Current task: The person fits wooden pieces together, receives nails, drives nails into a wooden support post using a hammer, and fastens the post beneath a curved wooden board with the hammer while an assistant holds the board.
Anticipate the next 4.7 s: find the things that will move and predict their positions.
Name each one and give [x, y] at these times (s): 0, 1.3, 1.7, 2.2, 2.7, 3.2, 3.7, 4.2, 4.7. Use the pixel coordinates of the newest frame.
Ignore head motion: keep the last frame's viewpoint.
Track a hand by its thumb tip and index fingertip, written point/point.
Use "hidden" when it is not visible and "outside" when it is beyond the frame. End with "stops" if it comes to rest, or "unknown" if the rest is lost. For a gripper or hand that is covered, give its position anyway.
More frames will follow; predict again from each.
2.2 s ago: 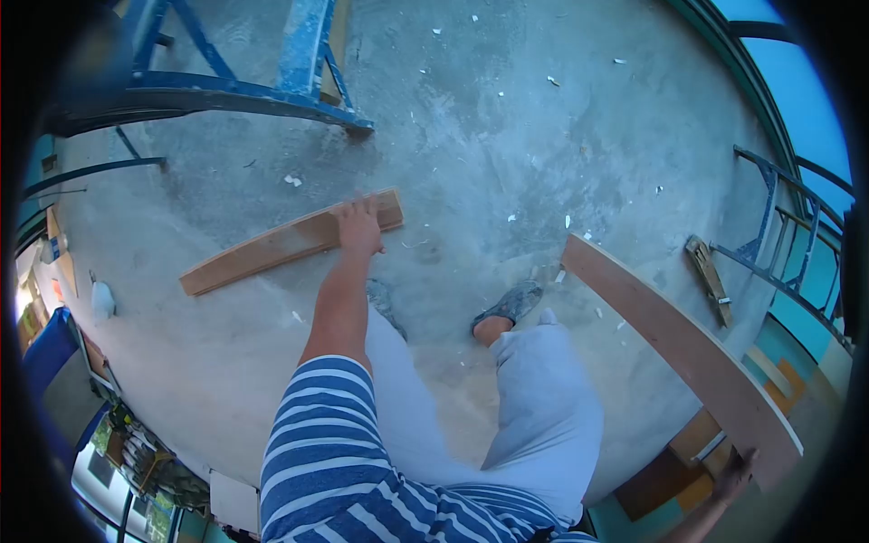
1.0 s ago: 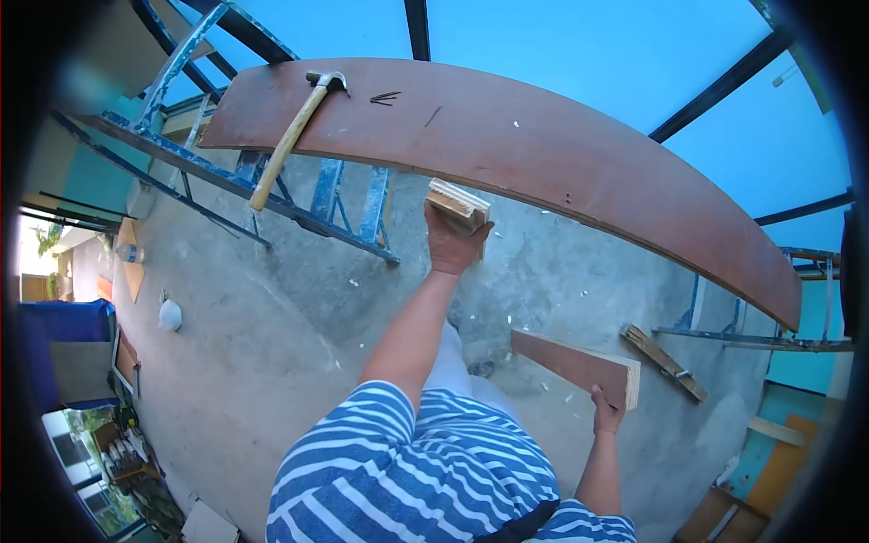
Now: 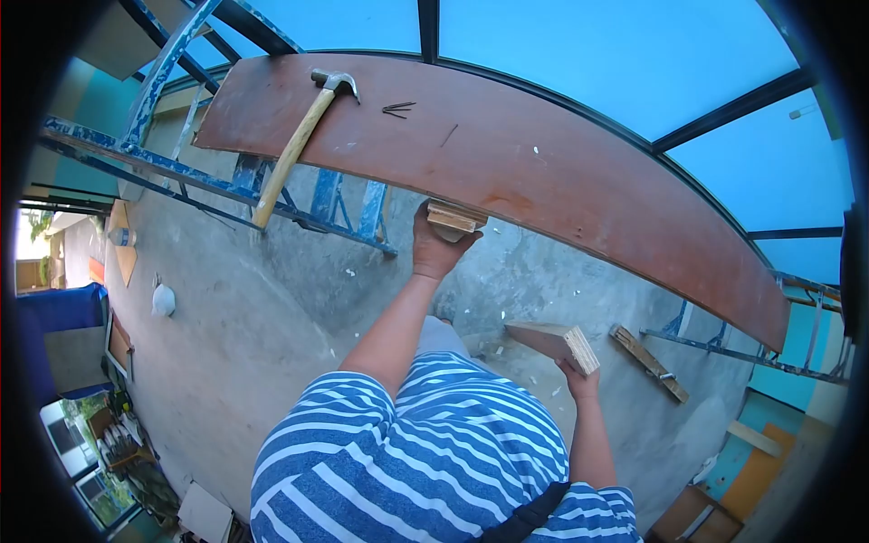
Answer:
layered wooden support post: [454, 224] [450, 225] [464, 251] [449, 247] [476, 281] [505, 302] [537, 316] [538, 313] [554, 355]
plain light wooden plank: [554, 343] [556, 361] [637, 393] [739, 402] [762, 345] [748, 275] [703, 247] [723, 258] [723, 258]
left hand: [478, 236]/[432, 201] [474, 237]/[430, 206] [476, 260]/[443, 223] [448, 237]/[412, 205] [467, 266]/[412, 256] [499, 286]/[451, 289] [487, 331]/[422, 338] [367, 361]/[361, 339] [362, 340]/[344, 343]
right hand: [557, 361]/[569, 351] [557, 376]/[569, 366] [659, 399]/[666, 398] unknown

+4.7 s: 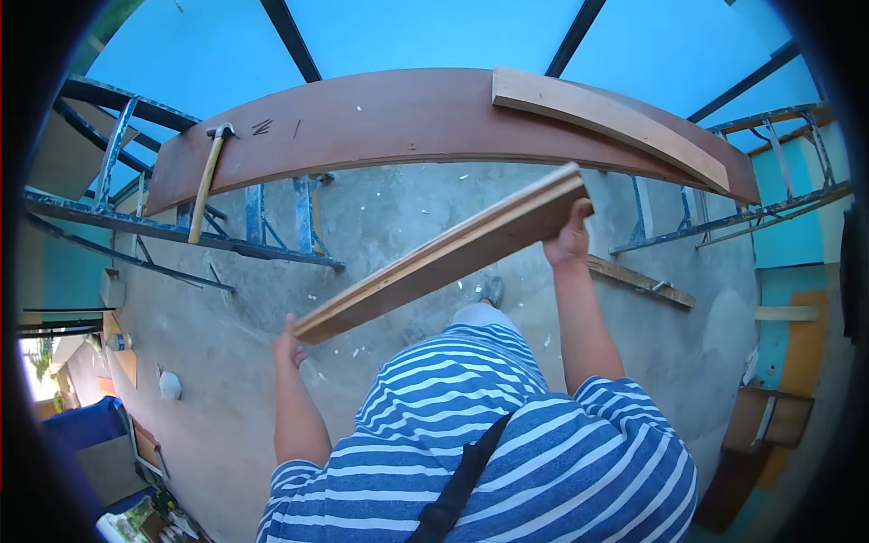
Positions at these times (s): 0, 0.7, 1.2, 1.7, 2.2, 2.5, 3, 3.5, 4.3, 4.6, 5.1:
layered wooden support post: [441, 259] [358, 224] [331, 195] [330, 189] [327, 190] [329, 191] [332, 194] [329, 194] [323, 189] [321, 188] [311, 198]
left hand: [293, 316]/[288, 331] [357, 233]/[336, 214] [331, 202]/[323, 186] [330, 199]/[320, 178] [327, 197]/[318, 177] [327, 199]/[316, 177] [326, 200]/[315, 180] [323, 199]/[310, 178] [317, 198]/[313, 179] [317, 198]/[311, 179] [317, 198]/[311, 187]
right hand: [588, 206]/[562, 185] [341, 231]/[362, 209] [320, 198]/[341, 177] [321, 181]/[340, 169] [325, 181]/[340, 170] [325, 187]/[345, 171] [347, 159]/[354, 169] [304, 138]/[319, 109] [302, 153]/[303, 134] [298, 163]/[294, 144] [304, 194]/[285, 158]

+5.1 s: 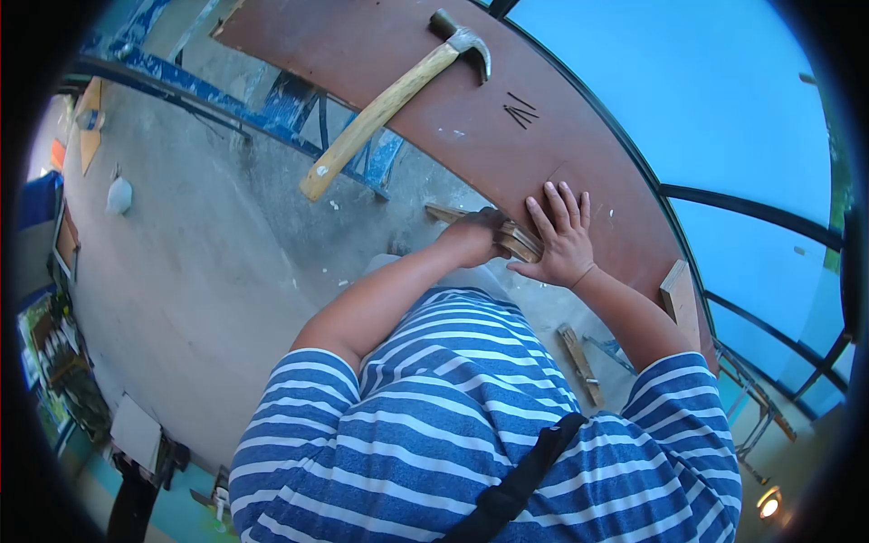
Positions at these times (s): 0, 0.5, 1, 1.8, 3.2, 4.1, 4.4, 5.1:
layered wooden support post: [492, 232] [489, 230] [493, 227] [493, 227] [493, 227] [506, 225] [491, 252] [496, 258]
single dark nail: [558, 169] [558, 169] [558, 169] hidden [532, 171] hidden hidden [553, 174]
left hand: [506, 253]/[502, 222] [488, 244]/[482, 207] [510, 307]/[472, 257] [487, 145]/[478, 137] [550, 161]/[540, 149] [504, 271]/[505, 252] [488, 280]/[500, 259] [501, 258]/[506, 223]
right hand: [514, 263]/[527, 199] [519, 255]/[528, 197] [520, 254]/[530, 198] [516, 257]/[529, 198] [519, 263]/[542, 211] [514, 255]/[535, 237] [521, 313]/[548, 296] [523, 380]/[541, 369]

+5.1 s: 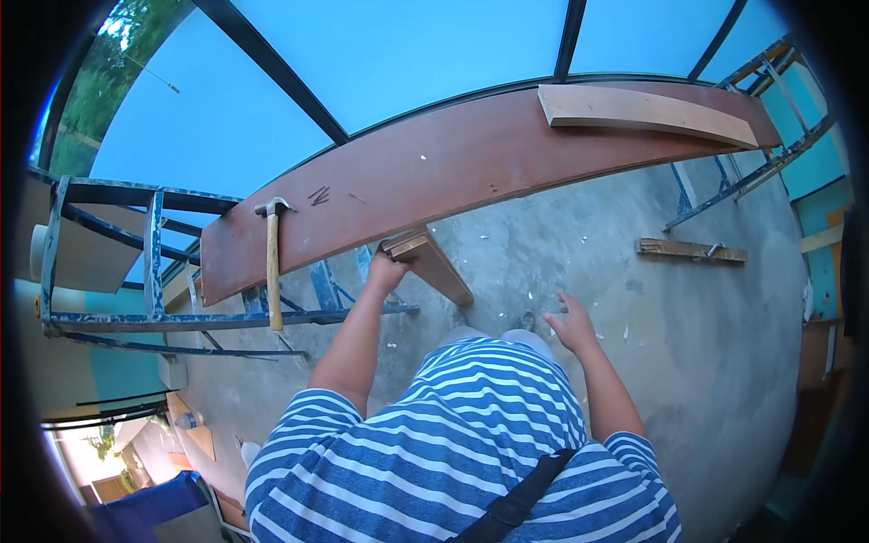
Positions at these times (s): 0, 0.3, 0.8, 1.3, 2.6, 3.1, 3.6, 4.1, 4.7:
layered wooden support post: [434, 266] [435, 269] [435, 277] [508, 260] [464, 276] [469, 277] [464, 280] [468, 290] [481, 305]
left hand: [417, 262]/[399, 243] [414, 265]/[397, 249] [418, 271]/[402, 254] [506, 214]/[489, 184] [448, 244]/[433, 228] [450, 257]/[440, 245] [455, 261]/[430, 244] [450, 278]/[421, 266] [455, 294]/[428, 284]
right hand: [546, 318]/[559, 294] [578, 324]/[589, 304] [539, 362]/[550, 347] [530, 338]/[566, 316] [713, 454]/[704, 434] [748, 458]/[747, 435] [764, 414]/[767, 389] [763, 372]/[764, 347] [762, 344]/[760, 320]

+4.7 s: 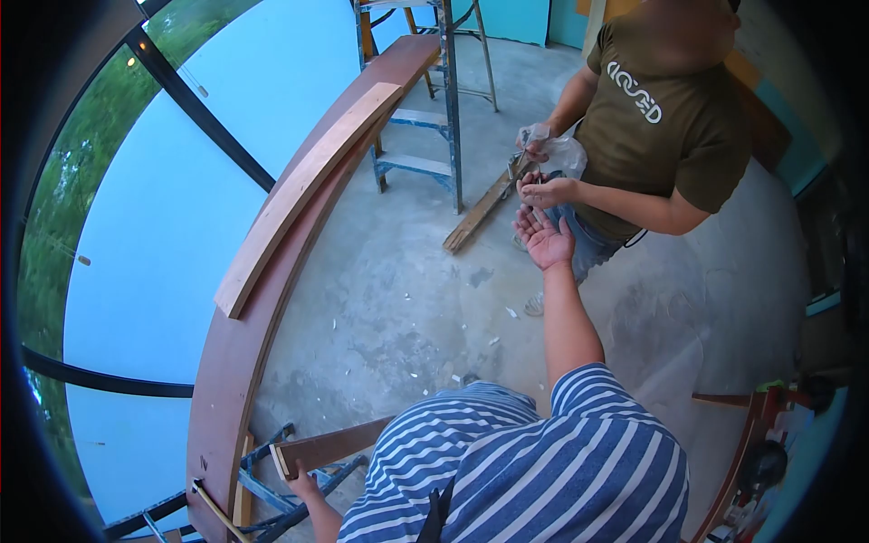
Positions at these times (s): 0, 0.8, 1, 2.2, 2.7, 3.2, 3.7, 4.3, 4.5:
layered wooden support post: [335, 444] [339, 439] [337, 436] [247, 469] [266, 491] [281, 462] [342, 478] [388, 480] [391, 467]
wooden-handled claw hammer: [219, 510] [219, 510] [219, 510] [219, 510] [212, 509] [257, 533] [395, 509] [428, 507] [429, 504]
handful of nails: hidden [546, 253] [548, 266] hidden [279, 444] [257, 404] hidden hidden hidden
left hand: [297, 460]/[286, 464] [299, 459]/[289, 465] [296, 453]/[286, 458] [291, 454]/[284, 452] [217, 521]/[212, 520] [277, 533]/[281, 539] [404, 509]/[407, 512] [440, 507]/[443, 512] [439, 504]/[443, 509]
right hand: [562, 215]/[534, 204] [575, 234]/[555, 225] [567, 243]/[550, 239] [278, 463]/[266, 438] [289, 461]/[274, 449] [276, 419]/[263, 416] [350, 464]/[346, 468] [377, 481]/[375, 479] [373, 464]/[376, 457]

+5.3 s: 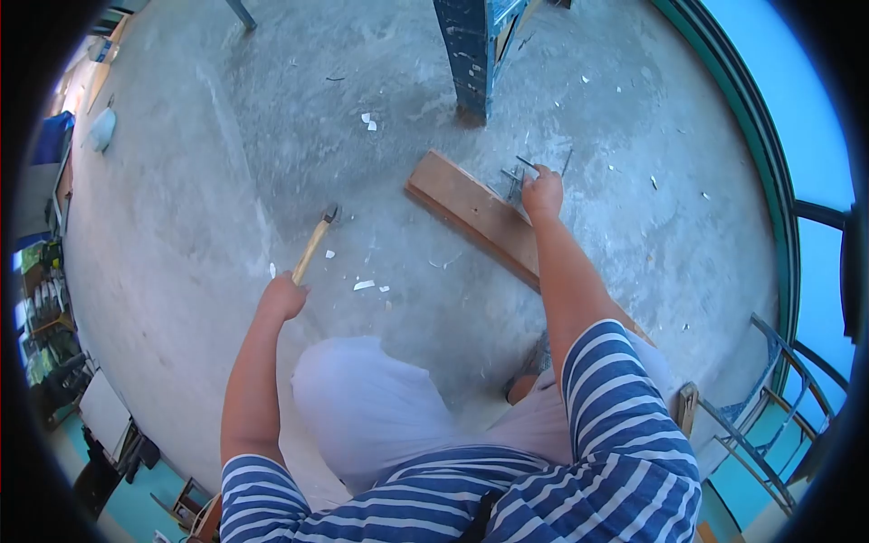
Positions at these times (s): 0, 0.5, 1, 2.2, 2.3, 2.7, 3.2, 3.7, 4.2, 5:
wooden-handled claw hammer: [312, 246] [315, 249] [317, 256] [358, 198] [377, 195] [376, 192] [375, 191] [381, 189] stops
single dark nail: [527, 163] [527, 160] [439, 161] [432, 170] [432, 170] [434, 163] [433, 165] [435, 161] [434, 173] [431, 174]
left hand: [306, 289]/[290, 282] [313, 290]/[295, 286] [321, 294]/[304, 282] [360, 234]/[346, 212] [372, 231]/[358, 211] [373, 225]/[358, 204] [371, 225]/[359, 211] [374, 225]/[361, 207] [376, 224]/[364, 202] [374, 226]/[360, 208]
right hand: [528, 179]/[534, 168] [539, 164]/[542, 154] [439, 166]/[436, 161] [427, 170]/[430, 167] [427, 171]/[431, 167] [426, 169]/[432, 166] [425, 166]/[430, 166] [426, 162]/[431, 163] [427, 169]/[429, 167] [428, 170]/[426, 167]

